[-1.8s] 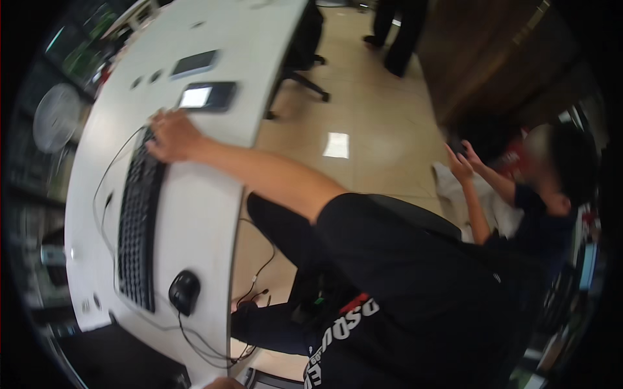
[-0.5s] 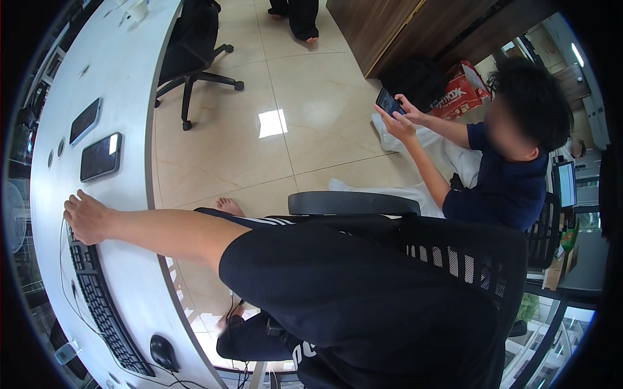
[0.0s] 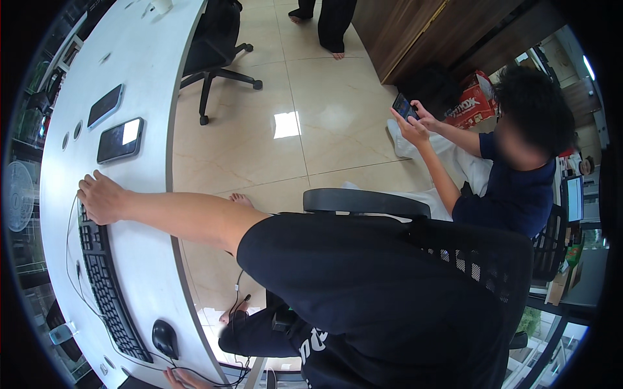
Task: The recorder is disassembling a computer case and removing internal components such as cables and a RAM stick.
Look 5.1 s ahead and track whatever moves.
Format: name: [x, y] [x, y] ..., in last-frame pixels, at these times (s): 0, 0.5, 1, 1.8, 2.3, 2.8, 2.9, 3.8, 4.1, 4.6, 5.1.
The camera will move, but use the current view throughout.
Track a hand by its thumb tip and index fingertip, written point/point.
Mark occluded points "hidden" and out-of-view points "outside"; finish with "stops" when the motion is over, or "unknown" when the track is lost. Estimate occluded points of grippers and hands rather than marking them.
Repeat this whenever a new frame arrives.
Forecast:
black wired mouse: [165, 338] [165, 338] [165, 338] [165, 338] [165, 338] [165, 338] [165, 338] [140, 325] [132, 316] [115, 287] [109, 274]
black keyboard: [105, 284] [109, 285] [104, 280] [105, 282] [101, 286] [101, 286] [101, 286] [101, 286] [101, 286] [90, 276] [87, 279]
left hand: [178, 371]/[167, 370] [189, 385]/[179, 387] outside [209, 367]/[194, 369] [208, 379]/[194, 382] outside outside outside stops
right hand: [89, 213]/[86, 194] [98, 212]/[101, 208] [87, 189]/[80, 183] [86, 194]/[82, 187] [95, 235]/[93, 232] [108, 252]/[106, 250] [107, 249]/[103, 248] [154, 308]/[130, 307] [145, 304]/[122, 297] [128, 281]/[107, 270] [122, 269]/[103, 253]

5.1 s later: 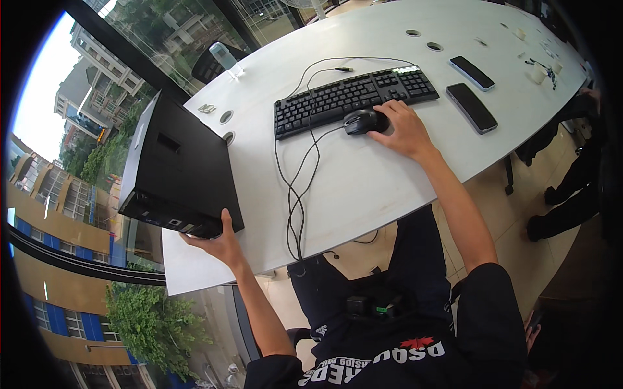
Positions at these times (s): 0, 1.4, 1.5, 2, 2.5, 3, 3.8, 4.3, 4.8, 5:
black computer case: [177, 170] [174, 186] [170, 190] [172, 192] [176, 190] [170, 192] [166, 189] [165, 198] stops
case side panel: [185, 167] [183, 185] [179, 189] [177, 193] [183, 192] [182, 193] [184, 192] [216, 189] [254, 201] [255, 212]
black wired mouse: [366, 122] [365, 119] [362, 119] [363, 114] [375, 110] [364, 109] stops
black mouse and keyboard cords: [295, 199] [295, 199] [295, 199] [295, 199] [295, 199] [295, 199] [295, 199] [295, 199] [305, 217] [341, 194]
left hand: [222, 210]/[180, 225] [218, 242]/[172, 243] [214, 248]/[170, 246] [190, 259]/[154, 257] [164, 251]/[125, 254] [150, 190]/[120, 185] [156, 200]/[121, 188] [200, 219]/[176, 192] [263, 248]/[248, 198] [273, 249]/[262, 201]
right hand: [372, 135]/[378, 111] [379, 129]/[384, 105] [377, 129]/[382, 106] [369, 126]/[376, 101] [390, 118]/[395, 96] [387, 112]/[387, 95] [388, 112]/[387, 98] [387, 111]/[387, 97] [318, 261]/[295, 254] [355, 230]/[345, 225]

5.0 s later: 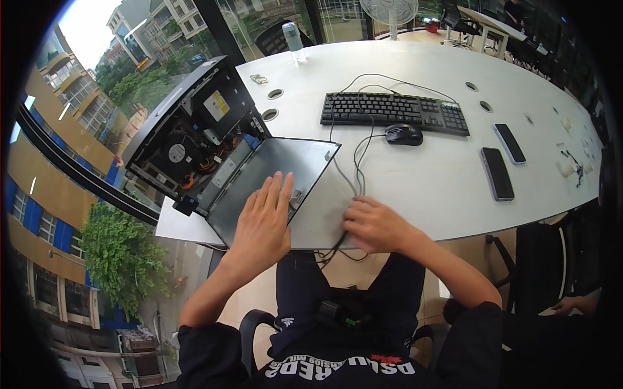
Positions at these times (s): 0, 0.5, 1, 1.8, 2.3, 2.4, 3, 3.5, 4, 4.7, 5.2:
case side panel: [273, 185] [277, 192] [281, 196] [288, 204] stops
black mouse and keyboard cords: [357, 199] [428, 182] [425, 180] [392, 203] stops
orange SATA cable: [188, 183] [188, 183] [188, 183] [188, 183] [188, 183] [188, 183] [188, 179] [282, 210] [332, 278] [334, 282] [352, 279]
left hand: [278, 224]/[287, 176] [304, 232]/[317, 196] [307, 238]/[321, 206] [245, 187]/[282, 177] [194, 203]/[215, 182] [210, 204]/[210, 188] [196, 178]/[194, 186] [279, 217]/[277, 210] [317, 281]/[331, 274] [303, 278]/[316, 275] [312, 274]/[328, 271]
right hand: [356, 237]/[349, 229] [437, 193]/[431, 193] [437, 194]/[432, 191] [444, 194]/[434, 184] [463, 177]/[457, 162] [464, 176]/[458, 163] [461, 174]/[457, 166] [462, 176]/[458, 168] [368, 266]/[371, 249] [350, 293]/[354, 285] [375, 289]/[377, 282]

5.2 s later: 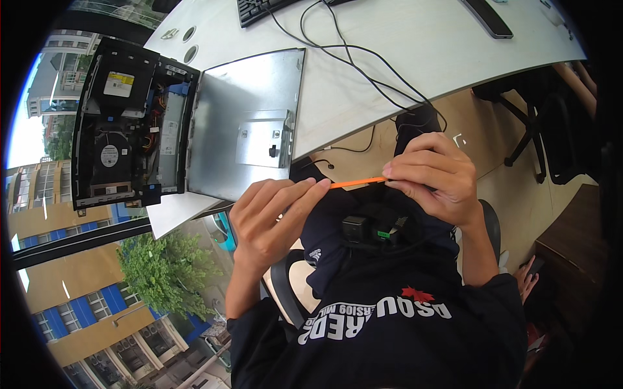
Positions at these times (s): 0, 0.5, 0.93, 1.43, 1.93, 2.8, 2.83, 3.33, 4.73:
orange SATA cable: [356, 182] [362, 178] [361, 174] [266, 178] [183, 131] [206, 108] [206, 108] [197, 106] [192, 104]
slim optical drive: [124, 80] [124, 80] [124, 80] [124, 80] [124, 80] [124, 80] [124, 80] [124, 80] [145, 90]
left hand: [306, 194]/[321, 183] [310, 190]/[318, 178] [311, 193]/[311, 182] [265, 190]/[257, 182] [191, 160]/[188, 168] [209, 133]/[202, 127] [209, 132]/[202, 127] [198, 129]/[199, 123] [123, 129]/[121, 137]
right hand: [394, 182]/[392, 172] [407, 178]/[408, 164] [411, 168]/[410, 153] [424, 153]/[424, 134] [476, 119]/[471, 103] [463, 109]/[463, 86] [463, 108]/[463, 86] [461, 107]/[463, 88] [449, 108]/[452, 87]

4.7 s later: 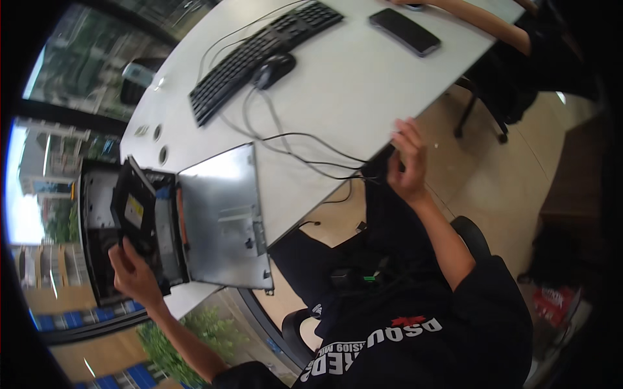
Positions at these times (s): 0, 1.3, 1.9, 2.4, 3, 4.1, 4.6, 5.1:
slim optical drive: [134, 206] [199, 196] [196, 193] [192, 194] [191, 216] stops
metal drive cage with blue latch: [102, 199] [102, 199] [102, 199] [102, 199] [112, 198] [150, 184] [215, 184] [210, 182]
left hand: [126, 240]/[125, 246] [215, 229]/[204, 220] [217, 217]/[206, 201] [207, 217]/[195, 203] [144, 188]/[136, 191] [189, 182]/[177, 188] [223, 165]/[220, 176] [125, 199]/[118, 198]
right hand: [400, 150]/[394, 133] [405, 146]/[408, 129] [405, 148]/[404, 130] [403, 147]/[402, 130] [404, 149]/[402, 131] [401, 148]/[402, 134] [400, 150]/[397, 134] [421, 156]/[416, 136]

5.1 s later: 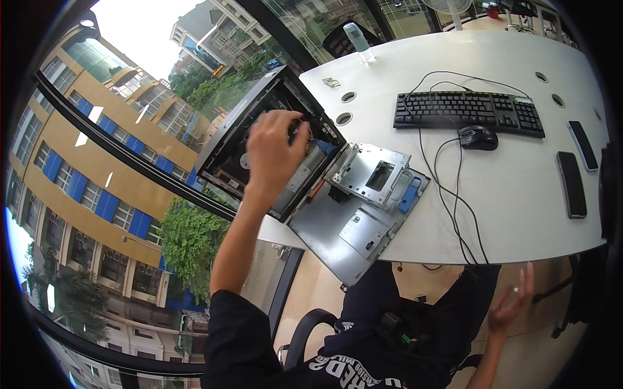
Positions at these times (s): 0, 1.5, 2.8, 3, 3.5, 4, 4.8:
left hand: [307, 126]/[300, 120] [312, 146]/[301, 131] [317, 161]/[305, 141] [320, 159]/[307, 139] [317, 158]/[306, 142] [317, 157]/[304, 141] [319, 166]/[313, 163]
right hand: [514, 286]/[524, 268] [517, 295]/[516, 290] [498, 271]/[496, 269] [497, 269]/[494, 267] [502, 275]/[500, 271] [512, 288]/[510, 284] [521, 299]/[519, 294]

